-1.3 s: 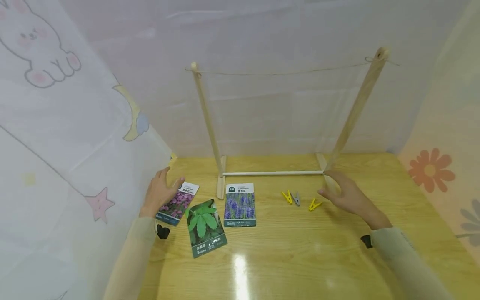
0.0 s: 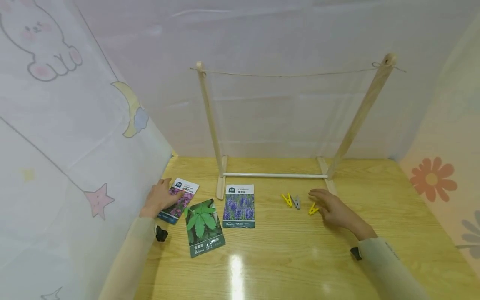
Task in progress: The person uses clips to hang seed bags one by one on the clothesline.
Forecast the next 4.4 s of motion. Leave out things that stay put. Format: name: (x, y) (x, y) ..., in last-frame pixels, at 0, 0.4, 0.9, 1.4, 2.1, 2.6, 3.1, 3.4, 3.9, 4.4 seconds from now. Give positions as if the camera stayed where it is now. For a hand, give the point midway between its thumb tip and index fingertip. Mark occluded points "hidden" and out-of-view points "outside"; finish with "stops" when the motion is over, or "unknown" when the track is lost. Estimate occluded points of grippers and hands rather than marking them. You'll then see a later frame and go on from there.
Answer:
pink flower seed bag: (179, 201) (179, 201) (178, 202) (177, 202) (173, 201) (171, 201) (170, 197) (171, 194) (175, 191) (180, 187)
yellow clip: (313, 209) (313, 209) (314, 210) (313, 209) (309, 204) (308, 200) (308, 199) (308, 199) (307, 196) (304, 193)
left hand: (181, 186) (182, 190) (181, 192) (178, 192) (168, 189) (166, 187) (164, 181) (166, 179) (169, 176) (174, 172)
right hand: (320, 201) (320, 205) (321, 207) (323, 208) (320, 205) (318, 200) (317, 198) (317, 198) (315, 194) (313, 191)

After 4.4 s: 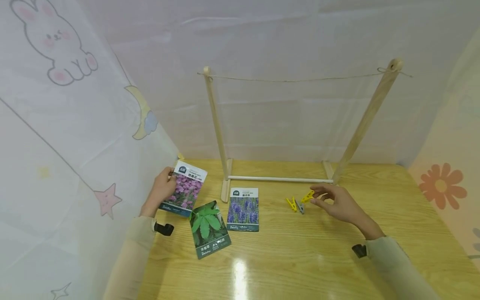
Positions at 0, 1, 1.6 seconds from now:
pink flower seed bag: (185, 188) (200, 180) (208, 178)
yellow clip: (308, 197) (303, 184) (298, 171)
left hand: (179, 174) (192, 168) (199, 166)
right hand: (317, 195) (312, 182) (307, 169)

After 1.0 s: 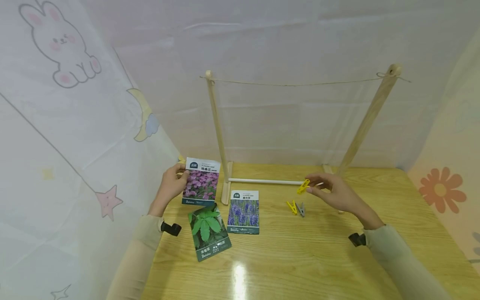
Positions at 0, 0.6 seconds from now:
yellow clip: (304, 187) (299, 174)
right hand: (313, 185) (308, 172)

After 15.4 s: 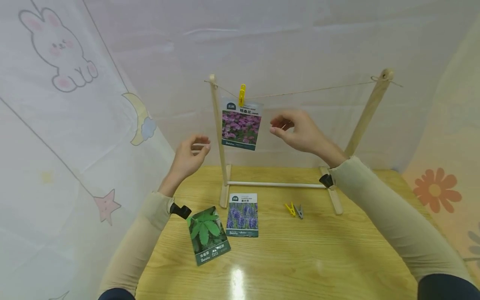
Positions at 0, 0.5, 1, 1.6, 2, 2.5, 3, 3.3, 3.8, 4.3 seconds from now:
left hand: (214, 142) (212, 149) (212, 153) (208, 162) (208, 167) (208, 176) (206, 180) (206, 183) (206, 189) (204, 195)
right hand: (275, 128) (286, 138) (294, 149) (296, 158) (298, 165) (301, 173) (302, 180) (302, 185) (304, 188) (304, 194)

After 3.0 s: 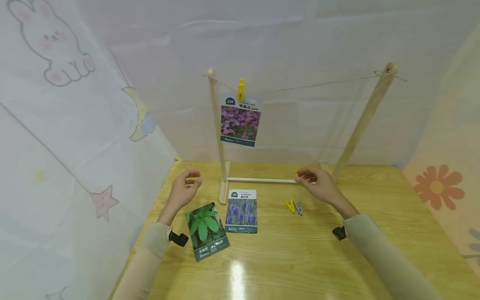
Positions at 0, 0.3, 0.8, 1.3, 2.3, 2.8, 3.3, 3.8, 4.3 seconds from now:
left hand: (205, 177) (205, 180) (205, 186) (204, 192) (199, 206) (199, 215) (200, 218) stops
right hand: (302, 177) (303, 182) (304, 185) (304, 191) (304, 202) stops

